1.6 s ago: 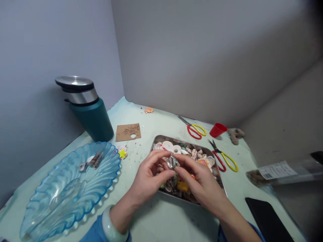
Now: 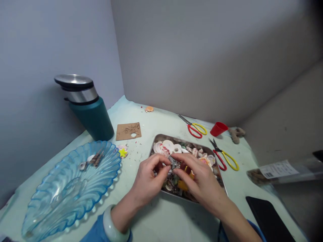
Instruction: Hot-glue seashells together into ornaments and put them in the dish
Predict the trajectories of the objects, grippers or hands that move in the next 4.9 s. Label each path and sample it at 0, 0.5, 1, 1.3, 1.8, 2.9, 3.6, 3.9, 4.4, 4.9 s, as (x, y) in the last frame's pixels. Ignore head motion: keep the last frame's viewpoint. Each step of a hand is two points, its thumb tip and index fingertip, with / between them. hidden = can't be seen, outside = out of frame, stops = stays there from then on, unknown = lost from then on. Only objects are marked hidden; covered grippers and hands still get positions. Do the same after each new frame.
left hand: (168, 166)/(170, 168) (167, 167)/(168, 168) (170, 166)/(167, 164) (172, 166)/(167, 164) (174, 170)/(175, 160) (175, 171)/(175, 162) (175, 173)/(174, 163) (175, 172)/(174, 162) (175, 171)/(172, 159) (176, 169)/(172, 159)
right hand: (178, 168)/(171, 157) (178, 168)/(171, 158) (178, 169)/(171, 158) (176, 171)/(170, 158) (177, 171)/(170, 160) (177, 171)/(171, 164) (177, 172)/(173, 167) (176, 172)/(171, 165) (175, 168)/(173, 168) (176, 163)/(178, 178)

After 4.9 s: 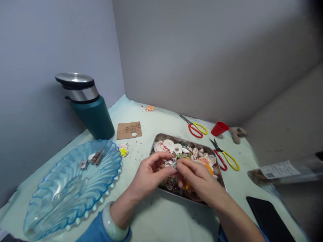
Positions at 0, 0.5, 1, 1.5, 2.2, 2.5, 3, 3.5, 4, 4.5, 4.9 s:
small grey seashell ornament: (172, 163) (171, 164) (174, 167) (175, 170) (176, 162) (174, 162) (174, 163) (175, 165) stops
left hand: (176, 168)/(173, 158) (175, 167)/(170, 161) (171, 162)/(170, 164) (168, 169)/(175, 168) (172, 165)/(171, 167) (173, 165)/(171, 168) (171, 165)/(169, 166) (170, 167)/(169, 167) (170, 167)/(168, 167) (170, 169)/(168, 169) (170, 167)/(168, 166)
right hand: (176, 163)/(179, 177) (174, 168)/(175, 177) (179, 168)/(180, 177) (179, 175)/(174, 168) (179, 168)/(177, 161) (177, 169)/(173, 159) (178, 168)/(172, 159) (177, 168)/(170, 160) (176, 170)/(170, 159) (176, 173)/(170, 163) (175, 173)/(170, 160)

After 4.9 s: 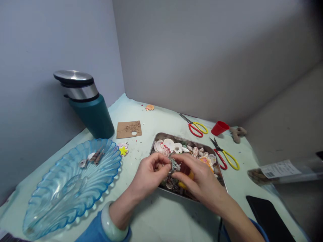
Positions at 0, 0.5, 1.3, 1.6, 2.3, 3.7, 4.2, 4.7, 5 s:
small grey seashell ornament: (175, 166) (176, 166) (175, 168) (175, 168) (175, 166) (171, 164) (167, 158) (161, 158) (163, 157)
yellow hot glue gun: (187, 181) (187, 181) (187, 181) (187, 181) (187, 181) (187, 181) (190, 182) (200, 170) (203, 183)
left hand: (171, 166)/(168, 165) (173, 165)/(170, 165) (173, 168)/(170, 168) (173, 168)/(171, 168) (175, 165)/(171, 161) (176, 167)/(175, 158) (168, 159)/(169, 152) (158, 155)/(163, 155) (158, 154)/(165, 151)
right hand: (175, 172)/(171, 159) (177, 171)/(171, 160) (176, 172)/(171, 162) (177, 173)/(171, 162) (177, 171)/(170, 159) (185, 167)/(183, 163) (198, 187)/(196, 177) (193, 175)/(187, 166) (197, 191)/(185, 178)

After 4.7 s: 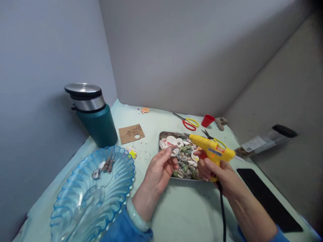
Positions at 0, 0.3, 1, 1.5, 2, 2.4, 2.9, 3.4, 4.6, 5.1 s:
small grey seashell ornament: (175, 151) (175, 151) (178, 145) stops
yellow hot glue gun: (213, 150) (214, 159) (211, 142) (207, 142) (209, 142) (208, 143) (208, 144) (211, 142) stops
left hand: (172, 149)/(175, 148) (170, 149)/(175, 145) (175, 142)/(177, 139) stops
right hand: (204, 158)/(196, 154) (209, 169)/(196, 164) (207, 153)/(200, 153) (204, 153)/(200, 156) (206, 154)/(196, 153) (205, 156)/(196, 153) (204, 155)/(194, 153) (207, 153)/(196, 149) (207, 154)/(200, 155) (207, 153)/(201, 154)

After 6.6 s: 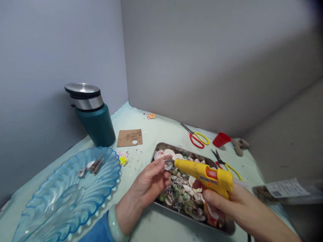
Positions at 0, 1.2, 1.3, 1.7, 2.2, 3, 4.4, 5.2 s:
right hand: (200, 191)/(193, 187) (200, 192)/(189, 184) (201, 192)/(190, 183) (198, 191)/(188, 181) (200, 190)/(191, 190) (199, 192)/(188, 183) (200, 194)/(194, 190) (199, 193)/(186, 175)

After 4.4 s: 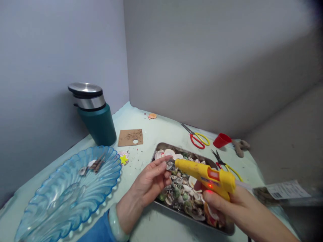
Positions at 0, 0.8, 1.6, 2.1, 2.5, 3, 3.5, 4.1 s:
right hand: (201, 194)/(195, 190) (199, 192)/(187, 175) (201, 190)/(194, 188) (200, 192)/(192, 191) (198, 195)/(187, 185) (202, 193)/(193, 188) (199, 194)/(187, 179) (201, 196)/(193, 192)

